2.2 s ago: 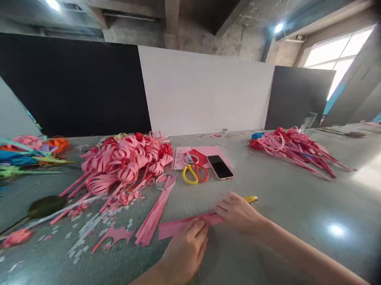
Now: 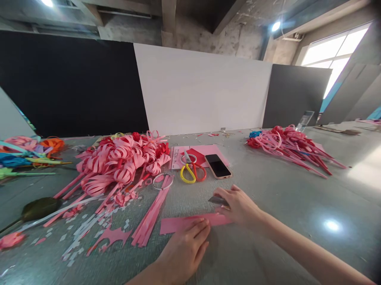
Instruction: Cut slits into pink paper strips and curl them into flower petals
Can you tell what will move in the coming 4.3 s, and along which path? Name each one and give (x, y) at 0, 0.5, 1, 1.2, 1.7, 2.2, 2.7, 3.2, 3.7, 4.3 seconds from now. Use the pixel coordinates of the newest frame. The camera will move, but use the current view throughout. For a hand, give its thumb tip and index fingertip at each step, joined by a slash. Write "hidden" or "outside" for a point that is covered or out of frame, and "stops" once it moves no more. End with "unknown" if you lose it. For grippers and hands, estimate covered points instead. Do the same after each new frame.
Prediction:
yellow utility knife: (226, 203) (233, 210) (232, 209) (231, 210) (236, 203) (234, 206) (235, 205) (236, 204) (243, 203) (234, 213)
right hand: (217, 206)/(216, 198) (217, 210)/(210, 206) (215, 207)/(210, 207) (215, 210)/(211, 209) (218, 208)/(219, 213) (216, 212)/(216, 215) (216, 212)/(216, 215) (219, 210)/(221, 214) (223, 207)/(224, 210) (218, 212)/(208, 203)

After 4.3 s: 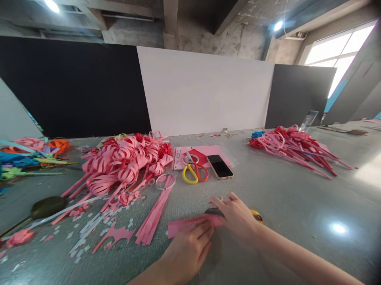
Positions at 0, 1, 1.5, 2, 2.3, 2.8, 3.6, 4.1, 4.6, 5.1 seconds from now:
yellow utility knife: (237, 213) (234, 206) (235, 206) (235, 206) (236, 206) (237, 206) (250, 200) (228, 207) (234, 212) (234, 211)
right hand: (221, 212)/(211, 203) (221, 206)/(220, 210) (220, 213)/(219, 215) (219, 211)/(218, 215) (219, 211)/(219, 216) (222, 210)/(223, 215) (238, 202)/(239, 210) (222, 209)/(214, 198) (224, 209)/(209, 199) (222, 210)/(215, 207)

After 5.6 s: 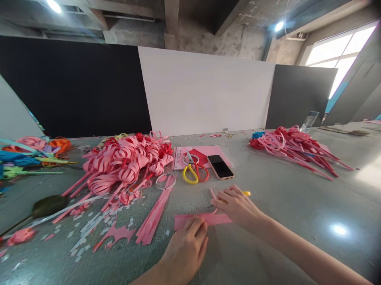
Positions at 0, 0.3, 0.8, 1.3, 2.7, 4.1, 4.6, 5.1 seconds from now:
pink paper strip: (206, 219) (206, 219) (206, 219) (206, 218) (206, 218) (211, 209) (209, 217) (212, 214)
yellow utility knife: (232, 200) (237, 206) (236, 208) (236, 210) (241, 208) (244, 215) (247, 210) (250, 211)
left hand: (204, 238)/(212, 228) (203, 238)/(211, 228) (203, 237)/(212, 227) (203, 238)/(211, 229) (203, 238)/(212, 227) (205, 205)/(205, 211) (205, 209)/(205, 216) (204, 206)/(205, 212)
right hand: (219, 205)/(215, 204) (222, 210)/(219, 212) (219, 213)/(216, 213) (220, 213)/(216, 213) (227, 210)/(225, 214) (225, 222)/(222, 225) (227, 220)/(223, 221) unknown

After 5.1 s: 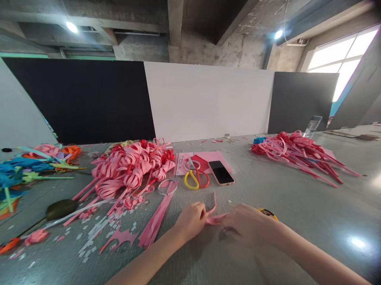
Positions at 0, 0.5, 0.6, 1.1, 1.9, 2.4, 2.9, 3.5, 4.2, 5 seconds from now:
pink paper strip: (211, 220) (205, 223) (205, 224) (204, 223) (204, 224) (204, 224) (204, 223) (204, 223) (204, 223) (207, 227)
yellow utility knife: (249, 218) (252, 219) (248, 217) (234, 217) (233, 217) (234, 214) (238, 215) (236, 214) (242, 215) (241, 212)
left hand: (204, 211)/(205, 217) (194, 240)/(203, 236) (194, 240)/(204, 234) (194, 241)/(205, 233) (195, 242)/(207, 234) (194, 242)/(206, 233) (194, 241)/(204, 236) (194, 241)/(204, 235) (194, 241)/(204, 234) (202, 220)/(206, 225)

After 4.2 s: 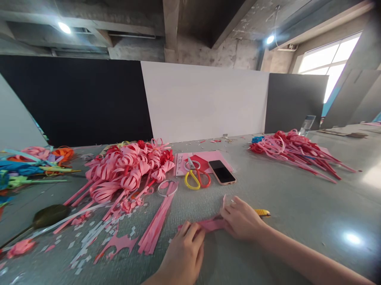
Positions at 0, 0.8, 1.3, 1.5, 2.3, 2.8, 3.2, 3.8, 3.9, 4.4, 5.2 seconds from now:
pink paper strip: (208, 225) (211, 229) (208, 232) (206, 235) (205, 235) (206, 233) (206, 234) (205, 234) (205, 234) (204, 236) (213, 227)
yellow utility knife: (246, 215) (247, 211) (248, 220) (248, 223) (250, 241) (251, 241) (251, 241) (250, 241) (251, 241) (251, 240) (233, 210)
left hand: (198, 245)/(209, 237) (206, 222)/(211, 227) (212, 222)/(211, 226) (211, 221)/(210, 227) (211, 222)/(210, 226) (210, 219)/(208, 227) (212, 221)/(212, 226) (216, 215)/(210, 228) (214, 213)/(210, 228) (208, 219)/(212, 218) (204, 259)/(207, 240)
right hand: (224, 220)/(225, 217) (228, 206)/(229, 209) (226, 242)/(216, 243) (224, 237)/(215, 242) (224, 234)/(221, 245) (225, 236)/(226, 246) (224, 235)/(224, 246) (224, 235)/(222, 244) (224, 236)/(223, 244) (225, 234)/(221, 243) (220, 212)/(217, 216)

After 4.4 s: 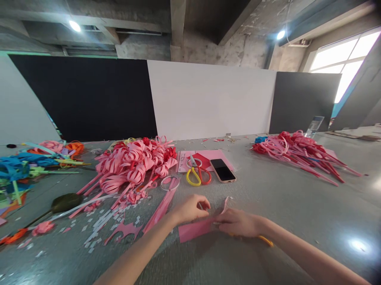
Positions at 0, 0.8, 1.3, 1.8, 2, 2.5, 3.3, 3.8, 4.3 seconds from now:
pink paper strip: (202, 227) (211, 220) (212, 223) (211, 223) (212, 223) (212, 223) (213, 222) stops
yellow utility knife: (245, 234) (231, 205) (236, 209) (234, 210) (234, 210) (234, 210) (236, 209) (239, 208) (250, 202)
left hand: (206, 213)/(210, 212) (200, 247)/(205, 231) (200, 247)/(206, 232) (201, 247)/(206, 230) (202, 248)/(207, 231) (200, 247)/(205, 230) stops
right hand: (222, 227)/(218, 235) (218, 207)/(214, 210) (217, 215)/(216, 219) (217, 215)/(216, 218) (217, 214)/(216, 218) (218, 214)/(217, 218) (221, 213)/(220, 217) (224, 213)/(224, 216) (231, 200)/(235, 205)

